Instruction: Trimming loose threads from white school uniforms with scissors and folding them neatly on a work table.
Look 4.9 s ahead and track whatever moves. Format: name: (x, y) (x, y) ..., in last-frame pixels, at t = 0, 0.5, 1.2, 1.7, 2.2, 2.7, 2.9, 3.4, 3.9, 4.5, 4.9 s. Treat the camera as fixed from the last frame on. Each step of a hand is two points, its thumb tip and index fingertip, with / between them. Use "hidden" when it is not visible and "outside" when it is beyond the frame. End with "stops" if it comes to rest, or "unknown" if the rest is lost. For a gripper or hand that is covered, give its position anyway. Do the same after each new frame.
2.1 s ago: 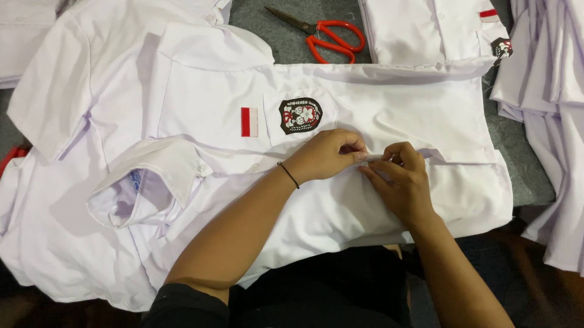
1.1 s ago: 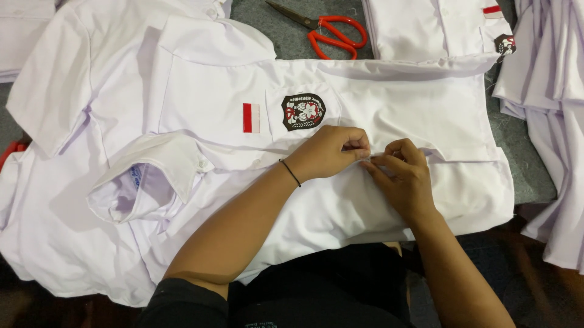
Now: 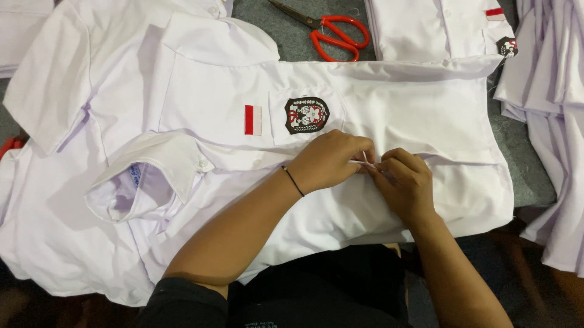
white school shirt with badge: (308, 168) (307, 168) (306, 168) (307, 168) (309, 169) (307, 169) (310, 165) (325, 165) (331, 167) (325, 165) (324, 164)
left hand: (363, 170)/(371, 165) (362, 167)/(362, 163) (360, 161)/(361, 159) (356, 163)/(364, 165) (356, 160)/(369, 162) (372, 175)/(364, 170) (384, 172)/(375, 164) (418, 167)/(424, 153) (432, 146)/(436, 138) (429, 148)/(427, 148) (436, 152)/(433, 152)
right hand: (371, 165)/(379, 169) (367, 167)/(370, 164) (370, 164)/(373, 164) (375, 163)/(373, 162) (379, 160)/(377, 164) (409, 172)/(431, 145) (422, 174)/(443, 173) (447, 181)/(451, 175) (455, 179)/(454, 167) (447, 168)/(445, 157) (444, 171)/(448, 161)

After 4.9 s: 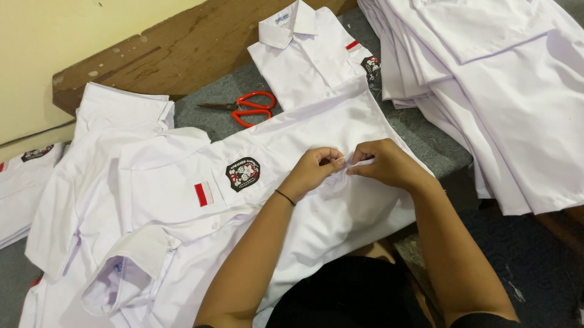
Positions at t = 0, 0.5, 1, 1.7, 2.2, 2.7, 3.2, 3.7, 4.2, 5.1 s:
left hand: (345, 162)/(345, 162) (347, 165)/(345, 158) (346, 167)/(342, 161) (343, 164)/(342, 165) (341, 159)/(338, 160) (333, 156)/(337, 162) (337, 161)/(335, 160) (338, 166)/(339, 162) (305, 191)/(321, 179) (307, 185)/(305, 179)
right hand: (351, 174)/(352, 166) (350, 172)/(348, 166) (348, 169)/(343, 157) (349, 170)/(352, 165) (353, 167)/(352, 166) (349, 165)/(346, 161) (349, 162)/(344, 159) (350, 165)/(347, 161) (381, 153)/(386, 144) (388, 137)/(386, 137)

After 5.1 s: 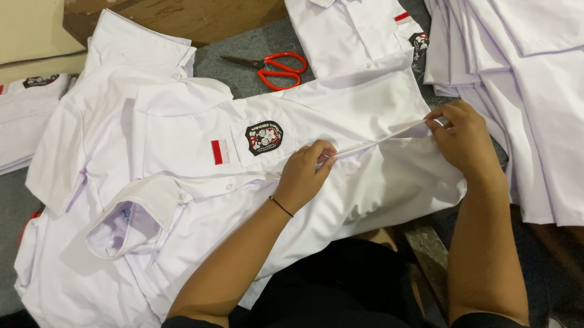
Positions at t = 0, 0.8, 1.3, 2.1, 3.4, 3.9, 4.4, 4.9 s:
left hand: (334, 159)/(332, 153) (338, 170)/(337, 166) (342, 164)/(348, 153) (334, 155)/(336, 157) (341, 159)/(350, 150) (327, 167)/(355, 155) (236, 202)/(237, 182) (173, 248)/(177, 240)
right hand: (430, 122)/(427, 122) (441, 131)/(426, 124) (447, 131)/(431, 130) (448, 137)/(432, 136) (432, 138)/(429, 137) (434, 126)/(446, 127) (433, 121)/(448, 127) (443, 122)/(451, 124)

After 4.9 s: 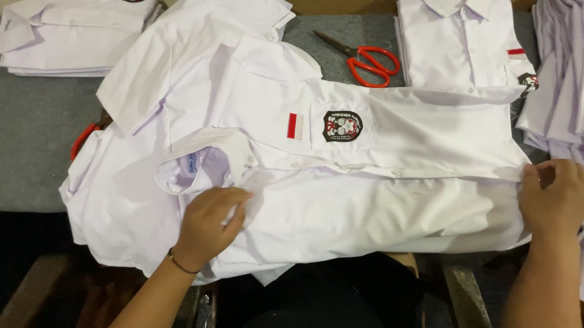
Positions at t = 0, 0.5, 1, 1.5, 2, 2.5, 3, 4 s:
white school shirt with badge: (338, 173) (339, 174) (338, 174) (341, 178) (362, 265) (354, 228) (350, 228) (340, 238)
left hand: (243, 203)/(250, 196) (191, 217)/(149, 198) (225, 235)/(176, 199) (205, 220)/(207, 200) (177, 81)/(189, 79) (262, 127)/(273, 105) (286, 213)/(280, 221) (280, 241)/(270, 235)
right hand: (531, 168)/(538, 173) (483, 126)/(498, 113) (335, 107)/(344, 84) (369, 109)/(373, 118) (511, 293)/(476, 254) (460, 248)/(464, 259) (437, 227)/(445, 244) (447, 207)/(477, 228)

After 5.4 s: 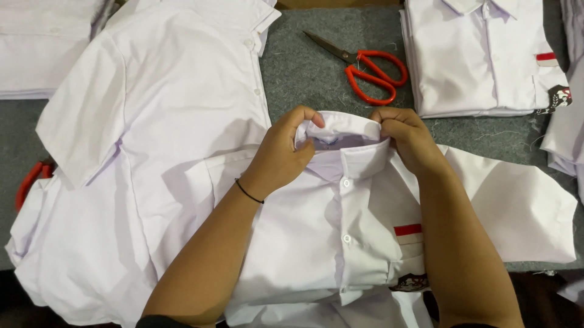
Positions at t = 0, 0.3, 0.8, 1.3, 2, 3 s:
left hand: (307, 146)/(323, 127) (298, 144)/(313, 124) (321, 162)/(315, 171) (321, 150)/(323, 162) (318, 143)/(305, 150) (324, 173)/(350, 159)
right hand: (381, 136)/(373, 136) (385, 150)/(372, 148) (372, 156)/(359, 161) (376, 183)/(364, 185) (364, 198)/(350, 196) (367, 163)/(366, 173)

